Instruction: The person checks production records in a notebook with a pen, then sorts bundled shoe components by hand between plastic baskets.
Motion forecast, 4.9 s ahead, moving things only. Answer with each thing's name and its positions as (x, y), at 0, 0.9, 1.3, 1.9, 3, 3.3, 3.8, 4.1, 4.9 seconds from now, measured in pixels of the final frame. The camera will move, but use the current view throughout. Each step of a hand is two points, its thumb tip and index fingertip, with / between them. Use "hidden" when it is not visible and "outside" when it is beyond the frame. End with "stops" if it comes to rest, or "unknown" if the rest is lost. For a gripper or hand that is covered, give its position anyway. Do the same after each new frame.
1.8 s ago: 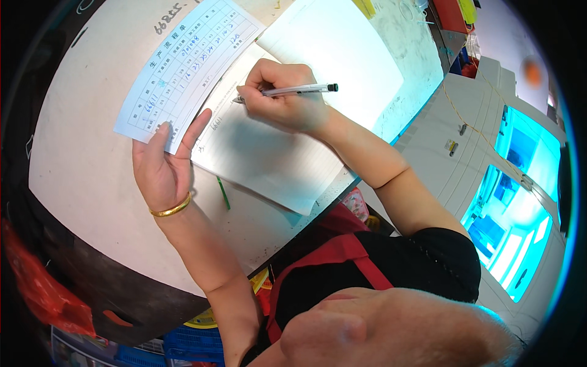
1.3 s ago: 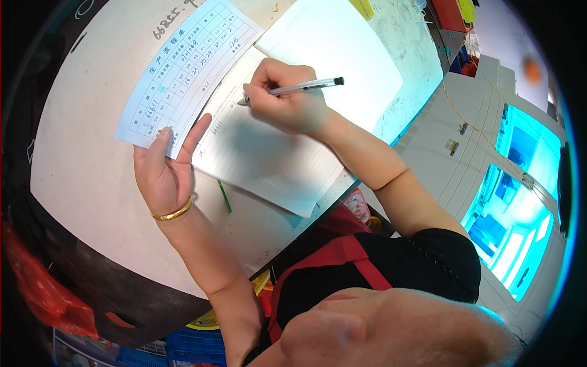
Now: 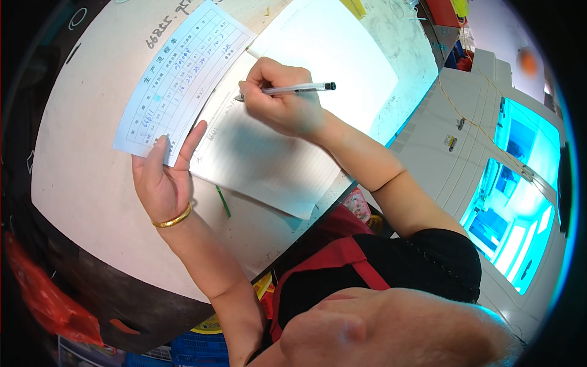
clear pen with black cap: (288, 89) (291, 84) (304, 70) (307, 62) (306, 62) (308, 62) (321, 33) (253, 14) (215, 64)
production record paper slip: (181, 83) (180, 84) (179, 84) (179, 83) (178, 82) (179, 82) (162, 84) stops
left hand: (160, 138)/(155, 109) (159, 140)/(153, 110) (158, 141)/(152, 110) (158, 142)/(153, 111) (157, 143)/(148, 112) (157, 142)/(148, 111) (147, 138)/(126, 115) (141, 227)/(119, 221) (300, 263)/(294, 254)
right hand: (245, 88)/(257, 90) (248, 82)/(259, 86) (256, 73)/(265, 78) (263, 61)/(271, 69) (266, 57)/(275, 65) (268, 54)/(277, 64) (294, 25)/(291, 42) (237, 33)/(255, 37) (243, 49)/(239, 43)

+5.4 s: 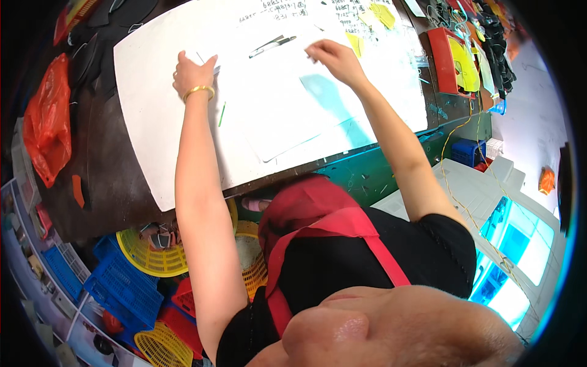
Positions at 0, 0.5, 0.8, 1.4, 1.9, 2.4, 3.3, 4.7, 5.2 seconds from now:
production record paper slip: (220, 48) (162, 139) (204, 234) (202, 220) (173, 228) (168, 234) (160, 226) (142, 234) (146, 232)
left hand: (208, 57)/(185, 55) (176, 136)/(171, 126) (238, 242)/(234, 233) (160, 226)/(161, 225) (151, 226)/(151, 227) (165, 240)/(165, 242) (169, 211)/(168, 211) (176, 223)/(175, 218) (175, 223)/(173, 220)
right hand: (310, 50)/(309, 52) (274, 163)/(264, 145) (196, 223)/(194, 218) (204, 209)/(204, 205) (181, 217)/(182, 214) (181, 224)/(184, 222) (181, 211)/(180, 209) (169, 206)/(167, 203) (170, 213)/(172, 212)

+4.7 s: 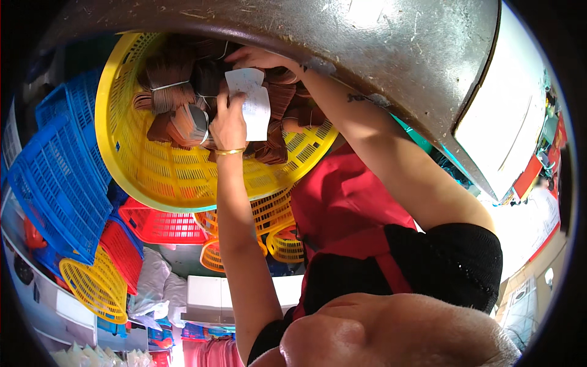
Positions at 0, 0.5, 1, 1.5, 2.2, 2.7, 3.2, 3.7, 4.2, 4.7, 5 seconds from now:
production record paper slip: (250, 103) (259, 106) outside outside outside outside outside outside hidden hidden hidden
yellow oval basket of brown shoe parts: (216, 116) (216, 116) (221, 113) (228, 138) (235, 337) (232, 350) outside outside (341, 294) (400, 245) (429, 160)
left hand: (235, 107)/(241, 97) (244, 108)/(241, 99) (191, 188)/(166, 210) (169, 210)/(160, 212) (210, 362)/(203, 359) outside outside outside unknown
right hand: (234, 70)/(225, 64) (235, 84)/(233, 84) (314, 67)/(311, 62) (354, 89)/(353, 83) (303, 303)/(284, 298) (299, 299)/(272, 300) (416, 292)/(393, 296) (379, 333)/(380, 326) (379, 301)/(382, 292) (413, 306)/(421, 295) (483, 273)/(490, 257)

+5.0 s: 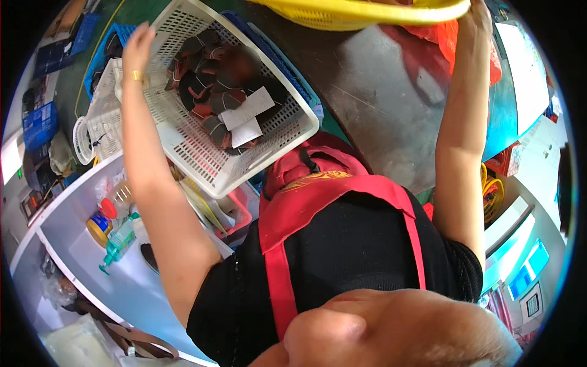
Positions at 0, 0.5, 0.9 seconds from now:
yellow oval basket of brown shoe parts: (358, 9) outside outside
white rectangular basket of dark shoe parts: (225, 96) (221, 94) (187, 98)
left hand: (155, 32)/(149, 30) (182, 145)/(167, 148) (128, 133)/(122, 126)
right hand: outside (289, 91)/(296, 75) (253, 31)/(255, 25)

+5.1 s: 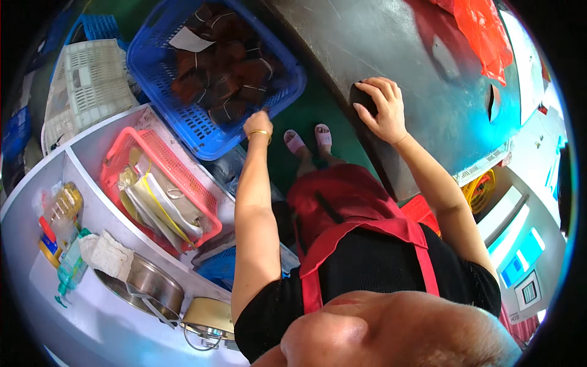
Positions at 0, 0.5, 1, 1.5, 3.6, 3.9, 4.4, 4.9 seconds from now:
blue rectangular basket of brown shoe parts: (218, 73) (226, 73) (209, 73) (196, 74) (224, 106) (228, 100) (222, 88) (207, 65)
left hand: (263, 119)/(266, 108) (267, 118)/(271, 104) (194, 125)/(172, 133) (182, 120)/(173, 126) (209, 162)/(190, 165) (204, 156)/(190, 158) (186, 147)/(185, 154) (207, 146)/(189, 147)
right hand: (361, 103)/(361, 85) (356, 107)/(356, 87) (319, 123)/(312, 109) (273, 61)/(280, 51) (338, 133)/(348, 129) (333, 132)/(344, 124) (322, 113)/(337, 107) (293, 96)/(291, 89)

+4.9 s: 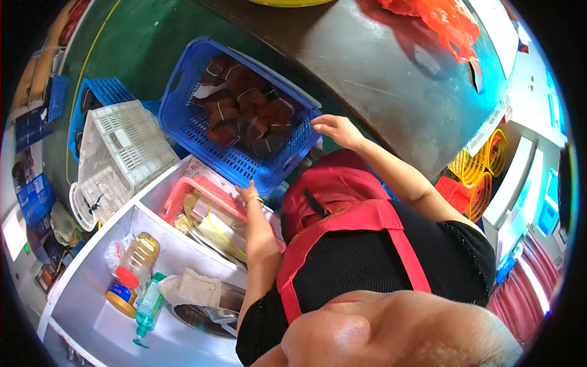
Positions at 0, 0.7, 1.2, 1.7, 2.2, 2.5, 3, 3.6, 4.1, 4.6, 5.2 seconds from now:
yellow oval basket of brown shoe parts: (289, 2) (289, 2) (289, 2) outside outside outside outside hidden hidden hidden hidden
blue rectangular basket of brown shoe parts: (240, 112) outside outside outside outside outside outside outside hidden hidden hidden
left hand: (252, 179)/(235, 183) (248, 164)/(243, 163) (221, 126)/(222, 125) unknown
right hand: (320, 127)/(316, 121) (349, 111)/(352, 85) (347, 104)/(350, 82) outside (486, 34)/(481, 37) unknown

